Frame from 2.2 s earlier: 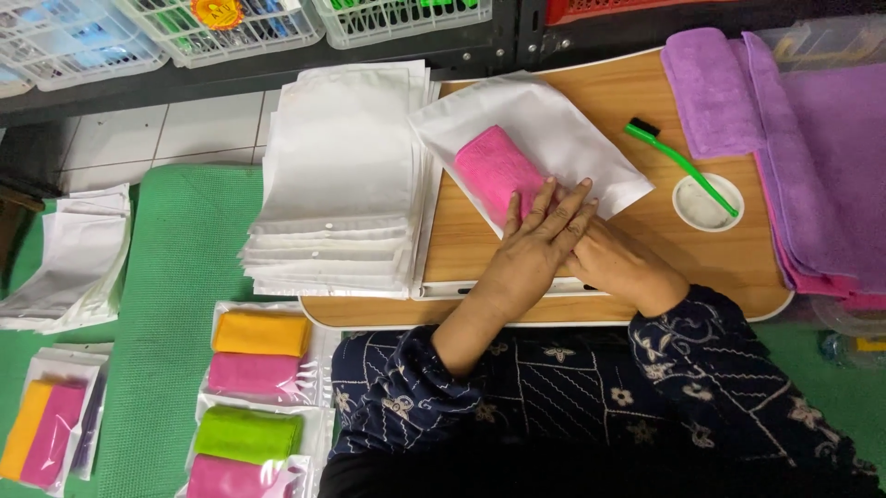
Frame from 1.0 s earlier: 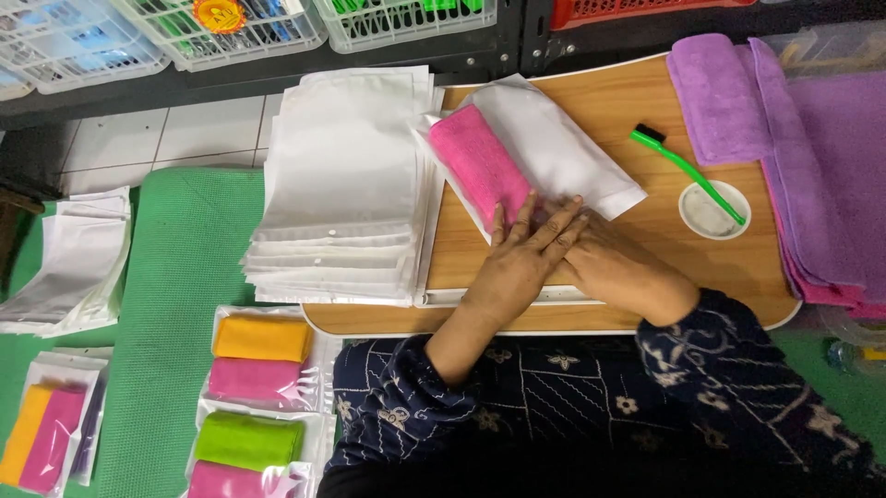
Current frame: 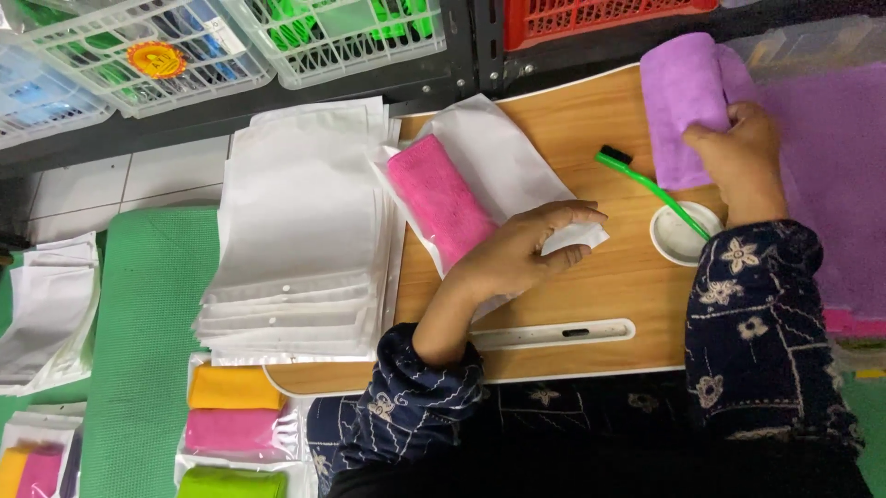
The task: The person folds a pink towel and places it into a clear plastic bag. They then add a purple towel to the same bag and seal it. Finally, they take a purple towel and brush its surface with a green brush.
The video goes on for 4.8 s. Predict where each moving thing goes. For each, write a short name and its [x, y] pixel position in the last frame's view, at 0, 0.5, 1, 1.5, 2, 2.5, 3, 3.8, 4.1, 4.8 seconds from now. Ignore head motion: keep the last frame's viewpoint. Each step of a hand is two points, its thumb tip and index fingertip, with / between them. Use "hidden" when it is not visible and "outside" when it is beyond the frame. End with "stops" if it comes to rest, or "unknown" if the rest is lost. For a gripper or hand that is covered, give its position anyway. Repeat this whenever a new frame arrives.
clear plastic bag with white back: [487, 198] [472, 191] [472, 191] [479, 194] [487, 200] [491, 205] [494, 206] [492, 210] [497, 204] [497, 216]
folded purple towel: [688, 109] [556, 162] [569, 204] [623, 221] [611, 346] [613, 339] [609, 348] [611, 354] [604, 336] [595, 319]
left hand: [585, 249]/[602, 222] [542, 189]/[522, 138] [557, 204]/[546, 177] [538, 282]/[539, 233] [518, 267]/[525, 229] [530, 270]/[536, 228] [534, 282]/[541, 240] [529, 268]/[533, 269] [533, 278]/[559, 254] [551, 289]/[574, 260]
right hand: [692, 132]/[713, 139] [589, 211]/[580, 158] [578, 198]/[571, 169] [628, 194]/[621, 173] [595, 305]/[582, 254] [585, 291]/[591, 250] [564, 280]/[569, 263] [587, 290]/[564, 269] [584, 290]/[571, 249] [592, 320]/[591, 269]

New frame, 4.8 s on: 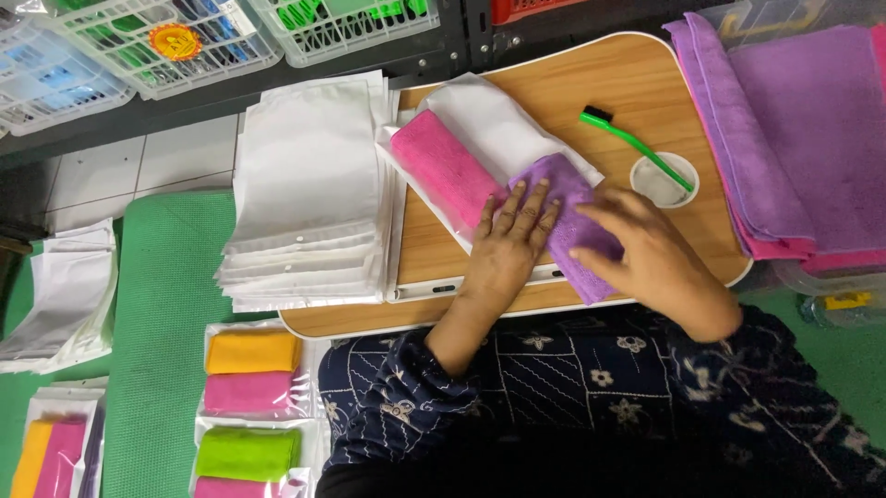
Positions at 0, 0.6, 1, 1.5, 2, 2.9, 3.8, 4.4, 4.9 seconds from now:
folded pink towel: [447, 170] [447, 170] [447, 170] [447, 170] [447, 170] [459, 177] [463, 189] [466, 188] [477, 181]
clear plastic bag with white back: [489, 166] [490, 166] [488, 167] [491, 167] [495, 168] [496, 178] [490, 180] [496, 177] [515, 172]
folded purple towel: [570, 228] [545, 197] [550, 195] [522, 164] [501, 143] [506, 147] [501, 147] [508, 151] [533, 151]
left hand: [539, 231]/[558, 202] [540, 235]/[564, 202] [540, 236]/[564, 202] [541, 233]/[563, 196] [545, 234]/[574, 200] [488, 145]/[471, 100] [487, 164]/[466, 133] [482, 156]/[465, 115] [430, 130]/[414, 109]
right hand: [574, 249]/[572, 204] [580, 254]/[548, 230] [577, 278]/[572, 249] [560, 231]/[557, 213] [538, 219]/[529, 186] [531, 141]/[515, 105] [490, 162]/[482, 129] [530, 134]/[545, 103] [549, 120]/[548, 105]

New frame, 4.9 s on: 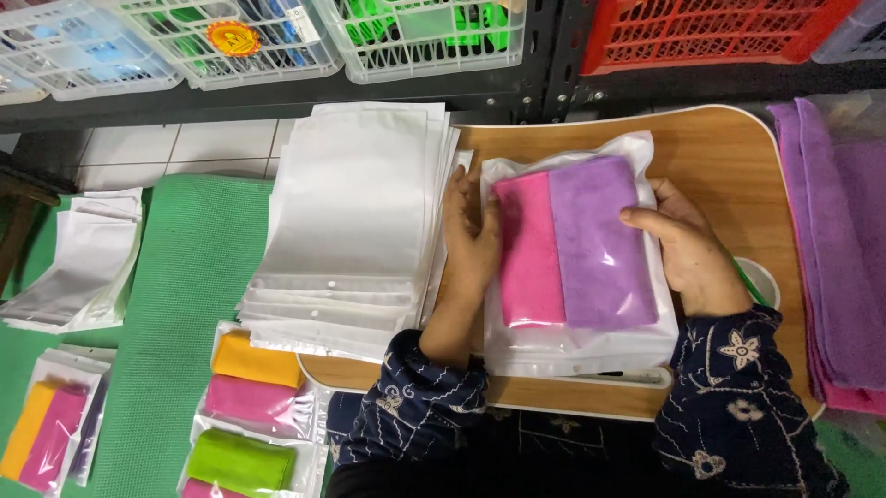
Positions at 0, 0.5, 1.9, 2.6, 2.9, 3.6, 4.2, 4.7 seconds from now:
folded pink towel: [529, 249] [532, 275] [510, 180] [511, 178] [493, 170] outside [181, 447] [216, 410]
clear plastic bag with white back: [576, 257] [577, 274] [554, 182] [555, 180] [541, 162] outside [203, 418] [236, 388]
folded purple towel: [602, 243] [607, 263] [582, 166] [582, 165] [571, 155] [26, 481] [195, 396] [229, 367]
left hand: [492, 196]/[479, 169] [477, 186]/[482, 202] [503, 196]/[469, 170] [499, 193]/[476, 165] [451, 236]/[410, 180] outside [189, 461]/[175, 467] [241, 411]/[208, 431]
right hand: [627, 214]/[628, 193] [659, 176]/[651, 181] [613, 214]/[622, 180] [613, 212]/[618, 192] [588, 259]/[582, 207] [177, 471]/[148, 447] [264, 372]/[257, 359] [284, 368]/[276, 343]

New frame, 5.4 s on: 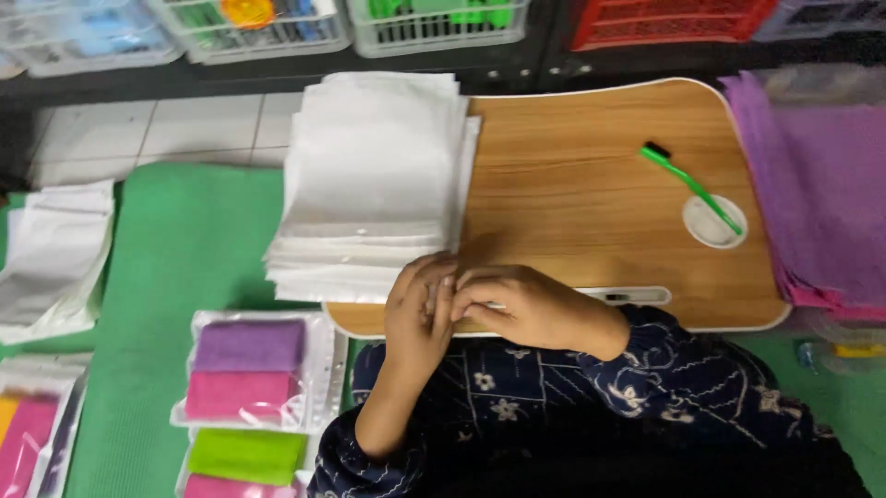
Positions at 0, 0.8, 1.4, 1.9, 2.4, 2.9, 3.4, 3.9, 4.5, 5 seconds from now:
purple towel with white label: [824, 194] outside outside outside outside outside [596, 127] [629, 146] [652, 147] [626, 151]
green brush: [694, 184] [694, 184] [694, 184] [694, 184] [694, 184] [694, 184] [740, 167] [789, 149] [841, 139] [750, 169]
left hand: [451, 278]/[460, 269] [761, 209]/[789, 200] [828, 181]/[823, 168] [849, 50]/[848, 46] outside outside [488, 225]/[490, 212] [504, 237]/[499, 232] [514, 249]/[508, 242] [507, 261]/[504, 258]
right hand: [459, 312]/[457, 320] [792, 242]/[787, 232] [864, 177]/[859, 177] outside outside outside [691, 195]/[689, 150] [795, 176]/[793, 174] [857, 168]/[861, 162] [750, 199]/[777, 220]

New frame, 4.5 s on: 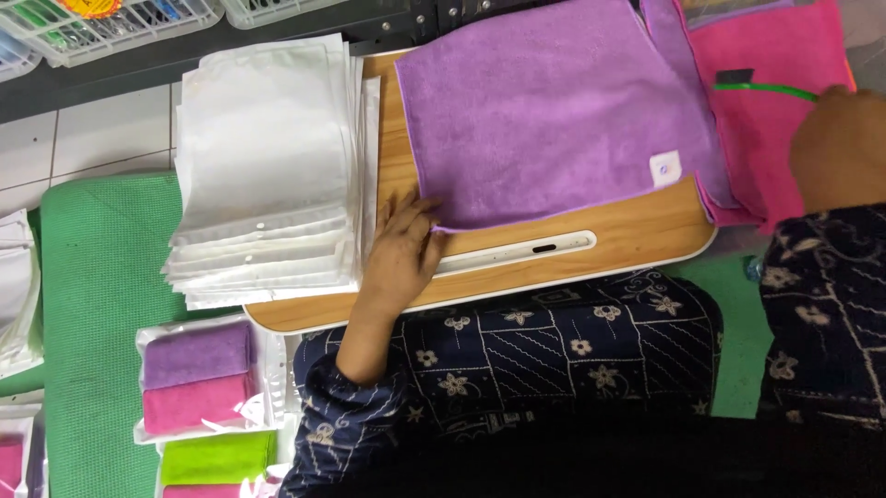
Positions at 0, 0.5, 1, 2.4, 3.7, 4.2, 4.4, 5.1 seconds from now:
purple towel with white label: [554, 118] [542, 125] [540, 136] [542, 141] [540, 139] [535, 139] [537, 140] [546, 137]
green brush: [786, 90] [688, 131] [650, 96] [552, 246] [509, 261] [583, 216] [509, 247] [488, 234]
left hand: [445, 234]/[441, 226] [437, 248]/[435, 245] [436, 128]/[413, 110] [465, 234]/[448, 192] [455, 238]/[438, 189] [456, 234]/[441, 189] [455, 235]/[440, 191] [458, 187]/[438, 151]
right hand: [803, 121]/[808, 114] [693, 162]/[720, 182] [655, 131]/[643, 133] [581, 278]/[573, 267] [543, 292]/[526, 271] [606, 262]/[599, 242] [550, 277]/[533, 256] [531, 265]/[508, 240]

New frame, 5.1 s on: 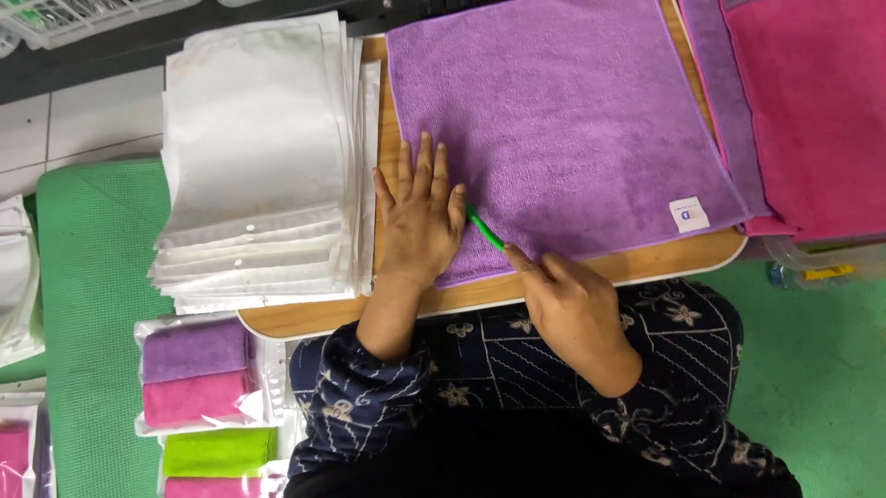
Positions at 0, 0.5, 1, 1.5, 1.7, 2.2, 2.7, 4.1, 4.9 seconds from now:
green brush: [494, 239] [670, 166] [661, 162] [493, 202] [640, 148] [482, 186] [612, 127] [656, 153] [587, 190]
left hand: [462, 189]/[442, 148] [460, 192]/[437, 147] [467, 194]/[435, 153] [458, 187]/[428, 152] [458, 187]/[429, 148] [451, 187]/[419, 147] [454, 189]/[423, 148] [452, 191]/[425, 147] [461, 194]/[432, 148]
right hand: [539, 275]/[515, 249] [686, 227]/[673, 191] [686, 217]/[674, 185] [543, 244]/[515, 213] [666, 215]/[652, 173] [531, 233]/[504, 197] [634, 200]/[620, 154] [677, 226]/[661, 178] [627, 245]/[608, 206]

